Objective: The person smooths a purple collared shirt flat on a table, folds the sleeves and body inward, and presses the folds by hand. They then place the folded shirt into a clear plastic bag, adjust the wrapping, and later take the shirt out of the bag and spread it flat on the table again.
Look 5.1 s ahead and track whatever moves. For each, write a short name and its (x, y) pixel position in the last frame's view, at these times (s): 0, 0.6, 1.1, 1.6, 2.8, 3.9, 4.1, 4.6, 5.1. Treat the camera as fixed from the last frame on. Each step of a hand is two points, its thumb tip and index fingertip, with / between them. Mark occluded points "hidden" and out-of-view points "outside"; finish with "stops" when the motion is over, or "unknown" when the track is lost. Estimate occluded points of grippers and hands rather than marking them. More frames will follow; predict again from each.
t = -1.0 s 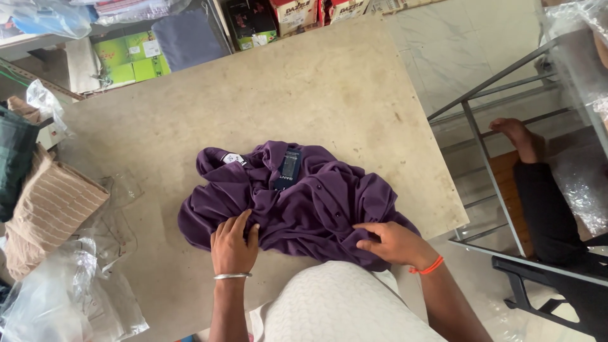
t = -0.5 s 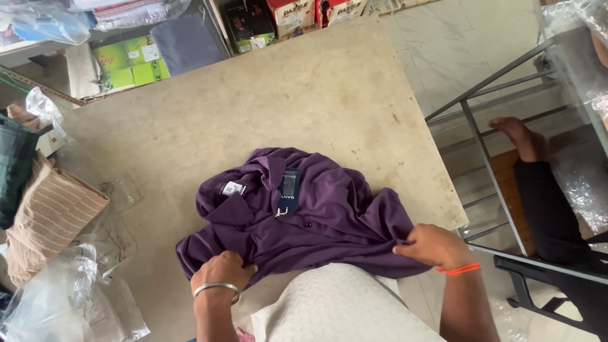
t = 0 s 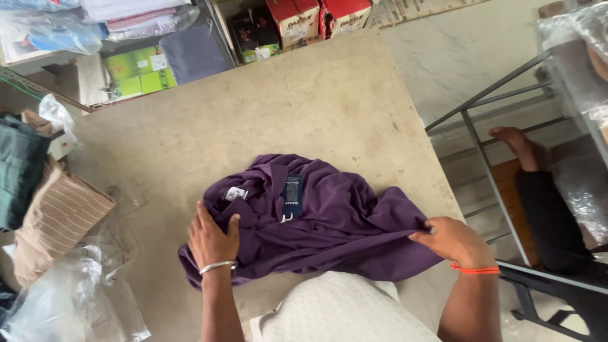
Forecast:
purple collared shirt: (304, 226) (326, 224) (333, 230) (341, 237) (325, 146) (375, 306) (298, 165) (269, 188) (273, 213)
left hand: (235, 217)/(195, 202) (327, 261)/(322, 230) (310, 254)/(314, 227) (298, 243)/(302, 218) (21, 179)/(22, 125) (87, 272)/(80, 243) (157, 157)/(152, 153) (176, 263)/(173, 267) (187, 260)/(175, 250)
right hand: (413, 237)/(427, 235) (324, 283)/(321, 227) (328, 267)/(317, 246) (335, 296)/(322, 264) (597, 57)/(593, 55) (602, 186)/(589, 137) (433, 49)/outside (358, 185)/(374, 165) (375, 166)/(384, 145)

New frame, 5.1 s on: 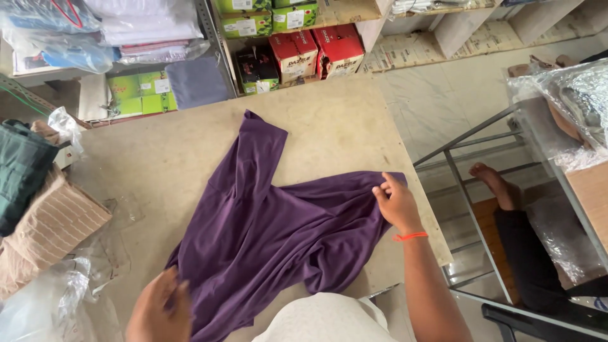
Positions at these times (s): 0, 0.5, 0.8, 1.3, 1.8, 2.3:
purple collared shirt: (271, 237) (277, 226) (284, 216) (288, 198) (286, 190) (275, 191)
left hand: (183, 284)/(171, 273) (241, 199)/(217, 174) (215, 179)/(189, 161) (204, 170)/(174, 159) (198, 162)/(166, 153) (190, 185)/(157, 176)
right hand: (371, 194)/(379, 175) (369, 182)/(386, 164) (362, 152)/(372, 130) (384, 120)/(380, 111) (378, 213)/(383, 208) (399, 215)/(401, 210)

